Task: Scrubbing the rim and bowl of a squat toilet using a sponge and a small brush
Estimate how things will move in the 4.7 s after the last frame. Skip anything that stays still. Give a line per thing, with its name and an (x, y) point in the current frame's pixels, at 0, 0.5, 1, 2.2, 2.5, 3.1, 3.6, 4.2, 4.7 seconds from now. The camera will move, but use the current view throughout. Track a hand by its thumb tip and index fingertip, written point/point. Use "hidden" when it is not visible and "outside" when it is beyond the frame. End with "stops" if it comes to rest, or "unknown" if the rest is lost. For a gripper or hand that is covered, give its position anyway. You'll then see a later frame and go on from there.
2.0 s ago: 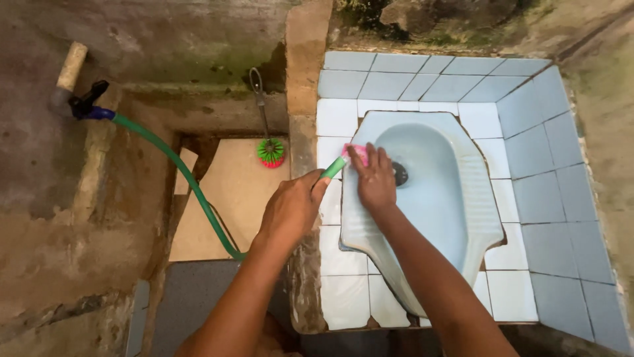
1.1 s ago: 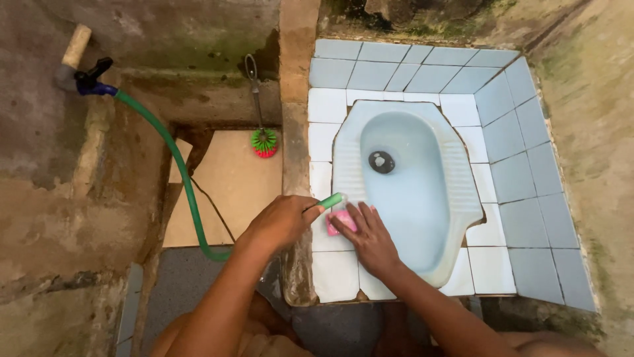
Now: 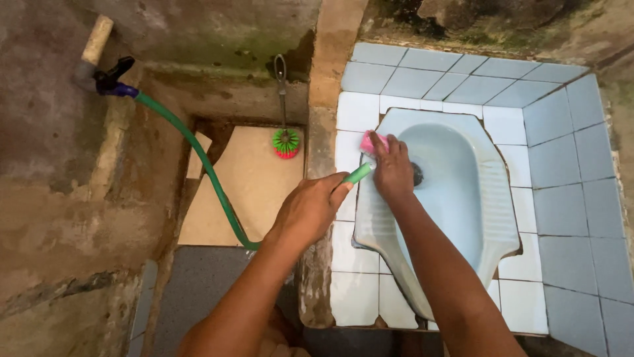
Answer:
pink sponge: (373, 144) (387, 177) (387, 248) (368, 163) (357, 210) (385, 269) (372, 194) (376, 141) (363, 188)
green water hose: (216, 184) (217, 193) (219, 215) (207, 201) (206, 209) (214, 215) (219, 195) (227, 174) (216, 183)
left hand: (346, 187)/(349, 180) (359, 202)/(362, 196) (373, 239)/(371, 247) (341, 202)/(344, 204) (345, 219)/(345, 215) (367, 242)/(356, 254) (362, 204)/(364, 197) (356, 171)/(357, 161) (346, 183)/(346, 175)
right hand: (381, 159)/(371, 133) (393, 191)/(382, 171) (394, 263)/(380, 242) (379, 178)/(364, 153) (369, 223)/(352, 206) (403, 282)/(374, 263) (379, 210)/(369, 192) (382, 157)/(372, 133) (372, 202)/(355, 182)

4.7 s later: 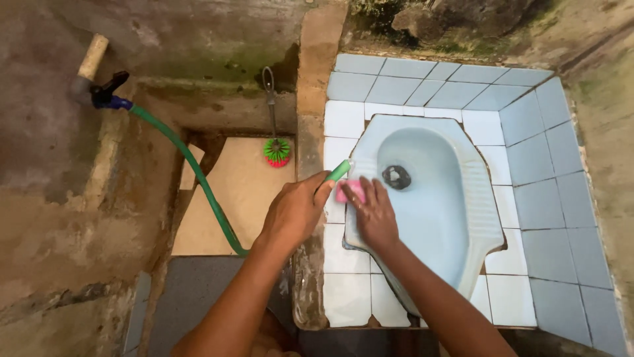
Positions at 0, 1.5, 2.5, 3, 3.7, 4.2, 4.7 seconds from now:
pink sponge: (351, 191) (338, 130) (342, 272) (330, 229) (352, 211) (379, 246) (365, 179)
green water hose: (206, 187) (193, 182) (189, 229) (193, 232) (197, 223) (209, 219) (213, 189)
left hand: (331, 184)/(332, 176) (304, 162)/(307, 156) (324, 241)/(318, 254) (321, 241)/(321, 251) (322, 232)/(325, 234) (345, 227)/(348, 222) (345, 192)/(346, 186)
right hand: (361, 205)/(344, 187) (349, 146)/(335, 123) (358, 280)/(331, 266) (341, 243)/(322, 227) (366, 224)/(346, 205) (392, 260)/(370, 238) (373, 193)/(361, 175)

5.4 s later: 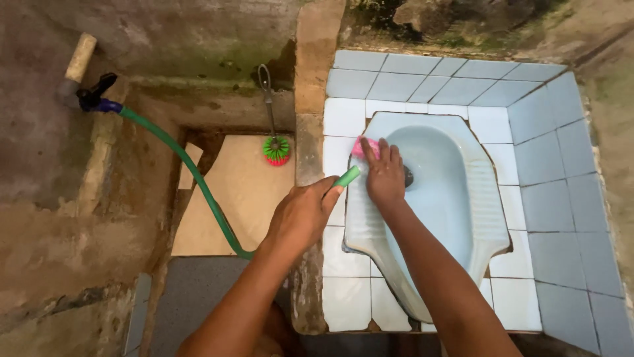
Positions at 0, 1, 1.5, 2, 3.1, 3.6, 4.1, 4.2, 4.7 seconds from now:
pink sponge: (366, 150) (354, 247) (353, 208) (359, 156) (371, 243) (358, 203) (360, 155) (362, 150) (358, 178)
green water hose: (205, 189) (194, 227) (196, 216) (197, 202) (198, 222) (198, 220) (194, 206) (191, 202) (189, 212)
left hand: (338, 189)/(338, 182) (333, 242)/(337, 239) (336, 221)/(338, 226) (334, 202)/(337, 197) (347, 238)/(350, 237) (348, 229)/(349, 234) (333, 200)/(335, 196) (330, 195)/(332, 190) (324, 204)/(326, 201)
right hand: (376, 165)/(362, 139) (372, 260)/(345, 240) (362, 222)/(349, 207) (368, 177)/(356, 148) (382, 258)/(365, 237) (368, 220)/(354, 203) (371, 175)/(357, 147) (372, 170)/(359, 142) (370, 194)/(352, 174)

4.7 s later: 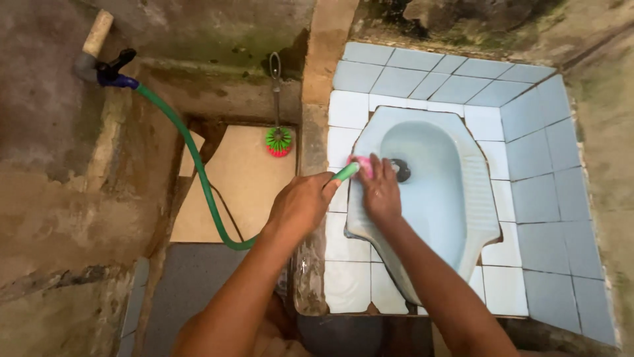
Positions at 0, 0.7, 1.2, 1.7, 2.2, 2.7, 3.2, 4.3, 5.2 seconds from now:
pink sponge: (362, 167) (361, 243) (348, 198) (357, 148) (368, 154) (373, 222) (374, 229) (366, 139) (359, 238)
green water hose: (205, 184) (204, 203) (206, 196) (210, 181) (214, 186) (216, 193) (214, 199) (214, 168) (202, 203)
left hand: (335, 182)/(335, 181) (342, 228)/(342, 232) (340, 207)/(341, 208) (342, 178)/(342, 174) (353, 184)/(352, 179) (363, 211)/(362, 209) (368, 229)/(365, 234) (345, 162)/(344, 161) (342, 232)/(341, 234)
right hand: (372, 182)/(356, 163) (378, 253)/(348, 238) (362, 211)/(344, 195) (361, 162)/(355, 139) (377, 171)/(364, 147) (378, 237)/(365, 218) (382, 241)/(371, 228) (376, 157)/(362, 130) (374, 252)/(348, 233)

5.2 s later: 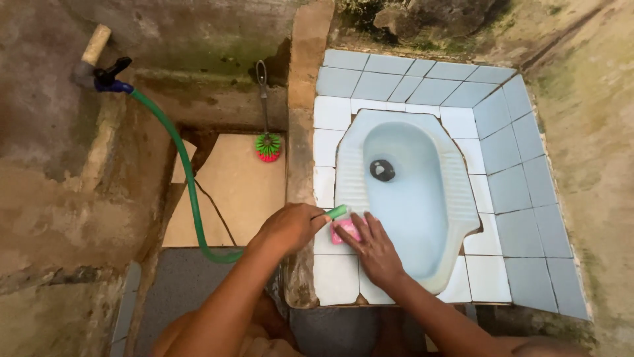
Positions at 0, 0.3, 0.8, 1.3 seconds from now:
pink sponge: (346, 231) (335, 224) (321, 164) (317, 159)
green water hose: (192, 193) (189, 191) (181, 179) (178, 179)
left hand: (325, 218)/(326, 222) (320, 212)/(319, 225) (301, 174)/(303, 186) (296, 172)/(294, 186)
right hand: (361, 244)/(335, 226) (351, 236)/(326, 220) (334, 177)/(319, 160) (330, 172)/(312, 149)

